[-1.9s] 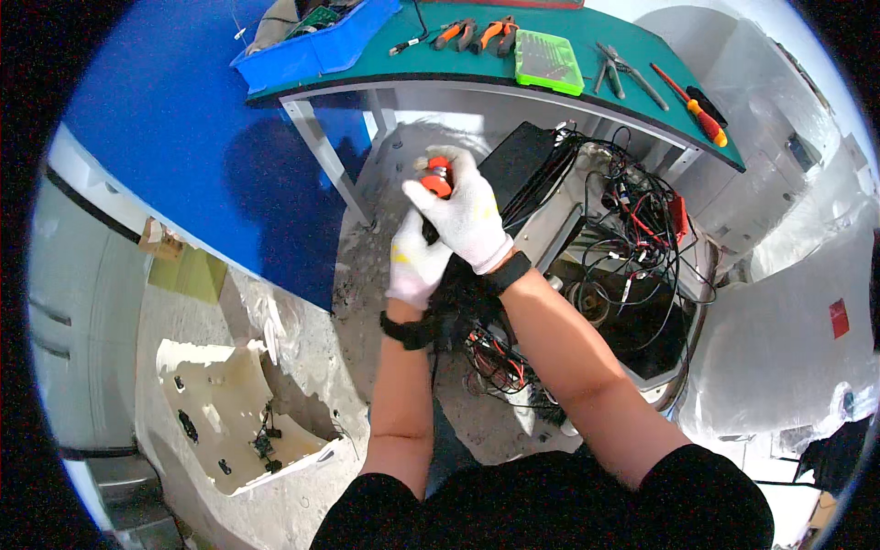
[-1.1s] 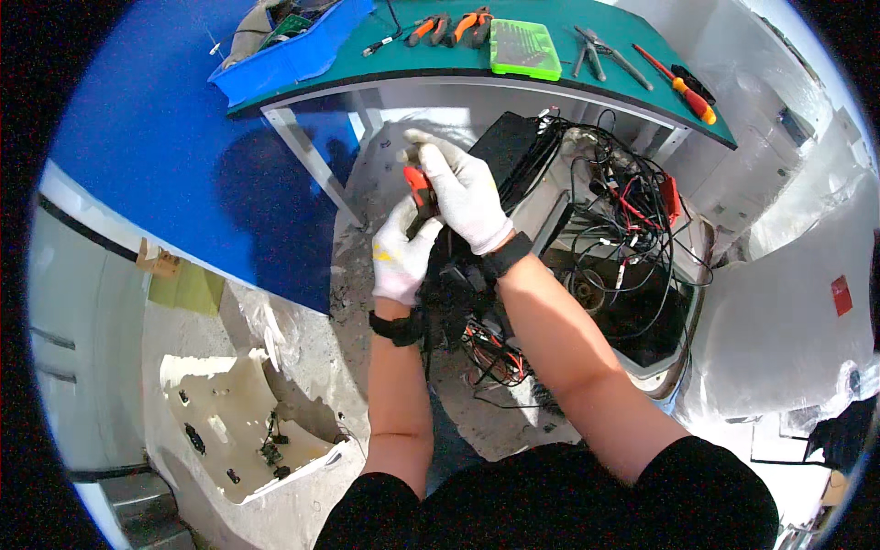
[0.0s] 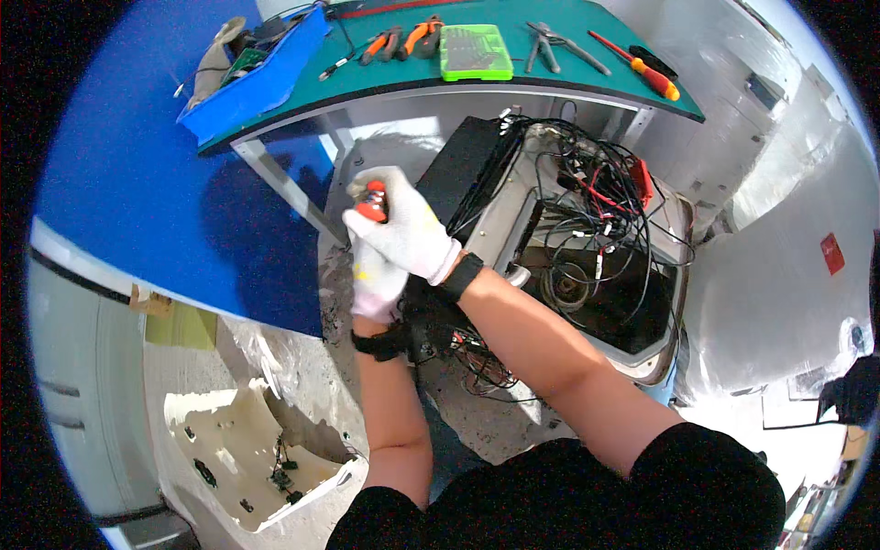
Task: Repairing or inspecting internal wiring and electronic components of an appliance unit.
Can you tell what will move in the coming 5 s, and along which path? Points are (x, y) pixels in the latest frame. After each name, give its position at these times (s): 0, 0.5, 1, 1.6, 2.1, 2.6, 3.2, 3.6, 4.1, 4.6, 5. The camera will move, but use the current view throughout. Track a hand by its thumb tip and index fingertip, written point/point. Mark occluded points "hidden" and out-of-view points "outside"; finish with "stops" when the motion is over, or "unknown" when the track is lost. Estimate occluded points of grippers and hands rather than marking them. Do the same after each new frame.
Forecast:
orange and black folding hex key set: (373, 209) (369, 196) (367, 197) (360, 201) (362, 204) (372, 193) (380, 195) (369, 194) (379, 198) (387, 198) (384, 188)
left hand: (393, 221)/(388, 202) (391, 218)/(370, 192) (371, 203)/(389, 183) (342, 208)/(368, 186) (382, 224)/(383, 206) (408, 234)/(379, 205) (403, 228)/(382, 211) (402, 225)/(351, 189) (402, 225)/(379, 204) (413, 221)/(384, 210) (407, 229)/(389, 213)
right hand: (350, 219)/(364, 180) (352, 211)/(366, 175) (345, 211)/(375, 153) (346, 217)/(362, 173) (342, 219)/(375, 163) (349, 214)/(381, 154) (372, 189)/(399, 142) (373, 195)/(376, 158) (353, 219)/(373, 163) (374, 197)/(383, 169) (363, 207)/(394, 148)

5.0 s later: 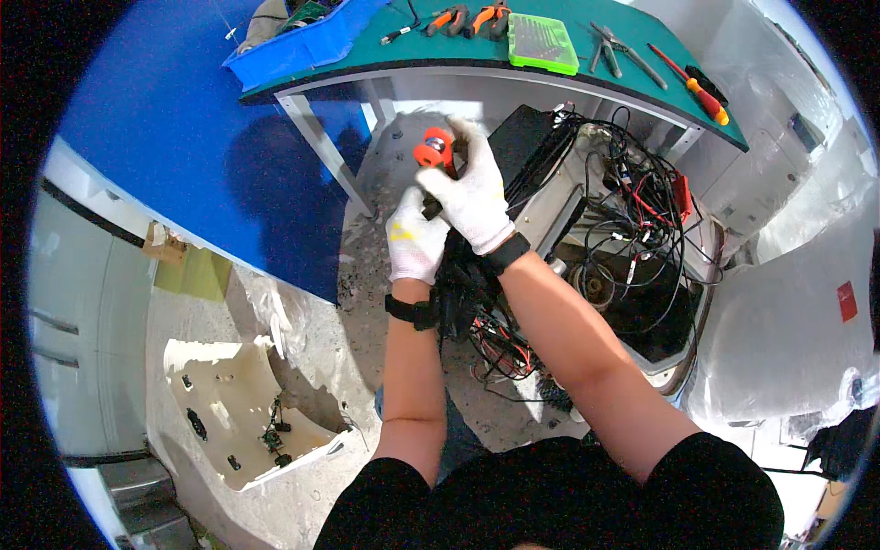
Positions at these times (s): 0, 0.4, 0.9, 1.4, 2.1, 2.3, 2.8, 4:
orange and black folding hex key set: (436, 159) (430, 166) (435, 165) (444, 166) (433, 166) (409, 171) (411, 174) (435, 160)
left hand: (451, 204)/(434, 186) (444, 195)/(418, 162) (438, 204)/(420, 170) (453, 205)/(430, 173) (454, 206)/(441, 177) (407, 175)/(420, 156) (406, 183)/(430, 160) (443, 230)/(426, 189)
right hand: (414, 174)/(452, 122) (417, 174)/(434, 136) (419, 169)/(434, 136) (415, 168)/(444, 131) (412, 176)/(438, 125) (397, 185)/(421, 135) (388, 189)/(417, 136) (412, 164)/(442, 130)

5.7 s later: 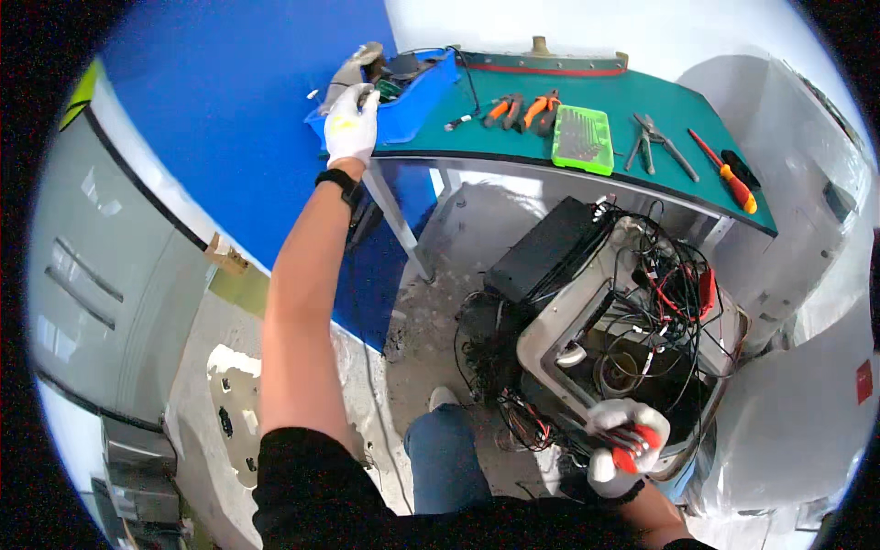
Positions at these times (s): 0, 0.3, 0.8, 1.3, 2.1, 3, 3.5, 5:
orange and black folding hex key set: (630, 446) (656, 476) (689, 443) (592, 298) (529, 270) (508, 267) (512, 268) (526, 268)
left hand: (370, 97)/(364, 89) (378, 100)/(370, 93) (418, 162)/(425, 155) (504, 323)/(469, 284) (501, 316)/(479, 285) (497, 317)/(477, 282) (482, 309)/(479, 279) (498, 319)/(486, 281)
right hand: (579, 467)/(642, 414) (611, 483)/(664, 444) (656, 464)/(711, 413) (569, 279)/(623, 256) (501, 264)/(533, 243) (485, 273)/(508, 243) (491, 274)/(508, 247) (496, 267)/(521, 243)

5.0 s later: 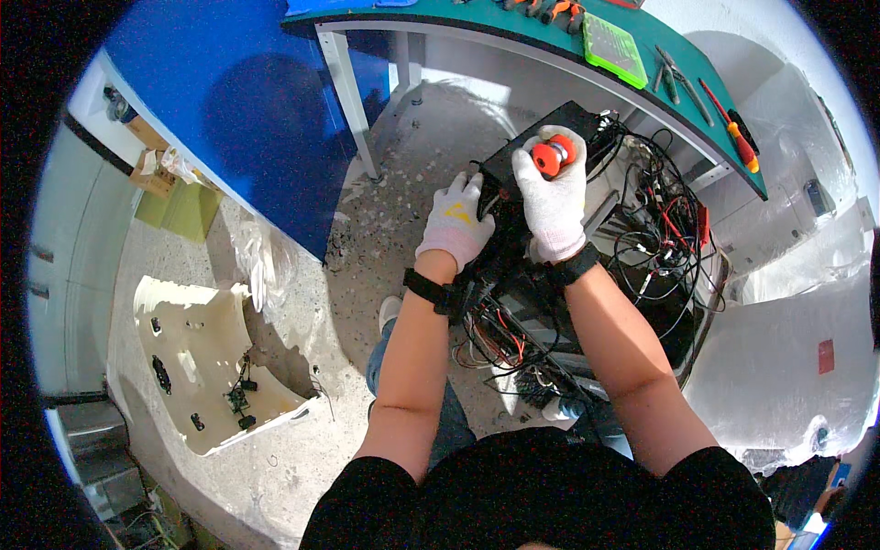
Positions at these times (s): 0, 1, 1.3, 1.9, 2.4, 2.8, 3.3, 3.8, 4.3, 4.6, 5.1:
orange and black folding hex key set: (547, 161) (566, 163) (507, 144) (517, 152) (519, 143) (522, 138) (505, 147) (505, 153) (511, 165) (499, 157) (517, 155)
left hand: (486, 218)/(475, 173) (488, 220)/(472, 177) (486, 223)/(473, 179) (490, 220)/(475, 177) (492, 223)/(474, 175) (489, 219)/(476, 175) (471, 218)/(466, 181) (451, 207)/(454, 187) (485, 201)/(474, 146) (507, 192)/(490, 143) (516, 195)/(504, 153)
right hand: (512, 153)/(543, 133) (540, 155)/(561, 144) (479, 149)/(498, 127) (495, 165)/(499, 140) (493, 133)/(497, 137) (497, 122)/(505, 123) (498, 125)/(489, 145) (503, 127)/(492, 137) (507, 112)/(488, 147) (506, 106)/(480, 130) (496, 143)/(518, 121)

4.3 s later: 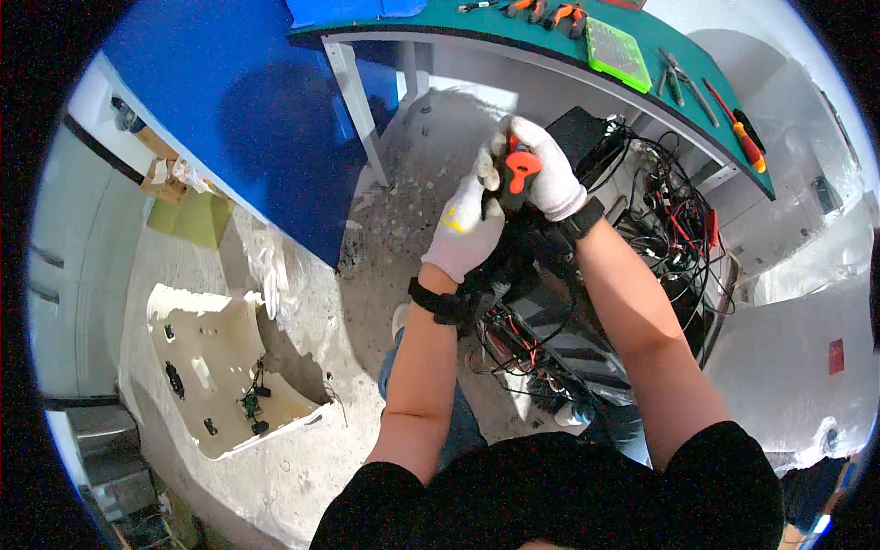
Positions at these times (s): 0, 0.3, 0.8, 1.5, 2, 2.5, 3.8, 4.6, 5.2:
orange and black folding hex key set: (518, 173) (506, 166) (524, 163) (510, 157) (518, 164) (520, 168) (516, 158) (516, 166) (527, 151)
left hand: (494, 209)/(482, 154) (515, 199)/(497, 152) (524, 202)/(512, 161) (518, 192)/(498, 151) (534, 203)/(525, 168) (533, 205)/(521, 157) (521, 197)/(505, 162) (528, 194)/(504, 167) (523, 199)/(503, 156)
right hand: (513, 120)/(495, 156) (512, 114)/(487, 139) (503, 151)/(524, 129) (516, 151)/(516, 123) (487, 167)/(516, 139) (494, 166)/(520, 136) (518, 153)/(529, 121) (492, 177)/(519, 134) (505, 160)/(541, 123)

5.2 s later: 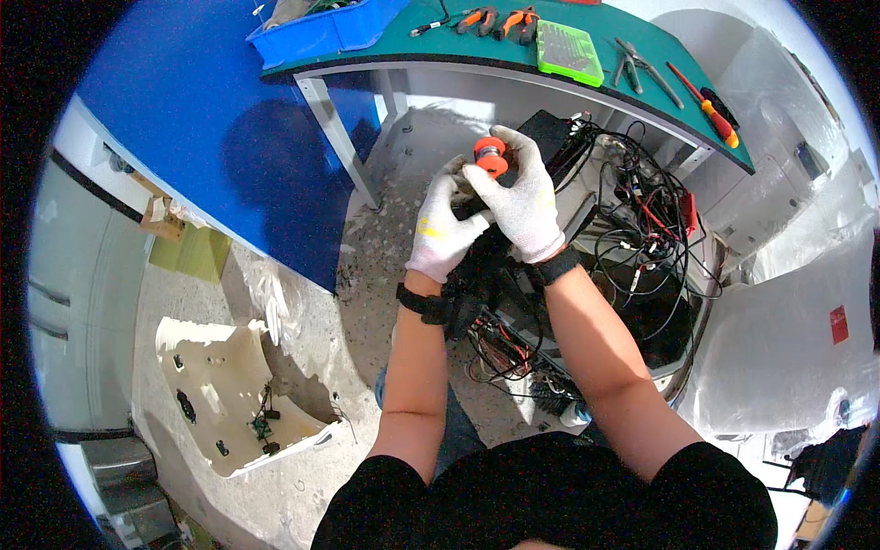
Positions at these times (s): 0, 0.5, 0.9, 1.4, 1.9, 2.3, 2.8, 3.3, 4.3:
orange and black folding hex key set: (488, 162) (461, 174) (466, 169) (481, 170) (488, 168) (460, 170) (470, 170) (484, 178) (477, 173)
left hand: (491, 209)/(468, 170) (486, 191)/(465, 166) (481, 215)/(466, 172) (480, 218)/(475, 183) (488, 209)/(466, 175) (485, 203)/(460, 168) (485, 223)/(472, 179) (491, 222)/(481, 186) (491, 204)/(465, 177)
right hand: (464, 175)/(496, 134) (454, 188)/(482, 134) (462, 183)/(478, 140) (466, 178)/(487, 134) (461, 179)/(488, 139) (460, 183)/(492, 131) (457, 188)/(489, 134) (461, 192)/(475, 150) (460, 183)/(477, 142)

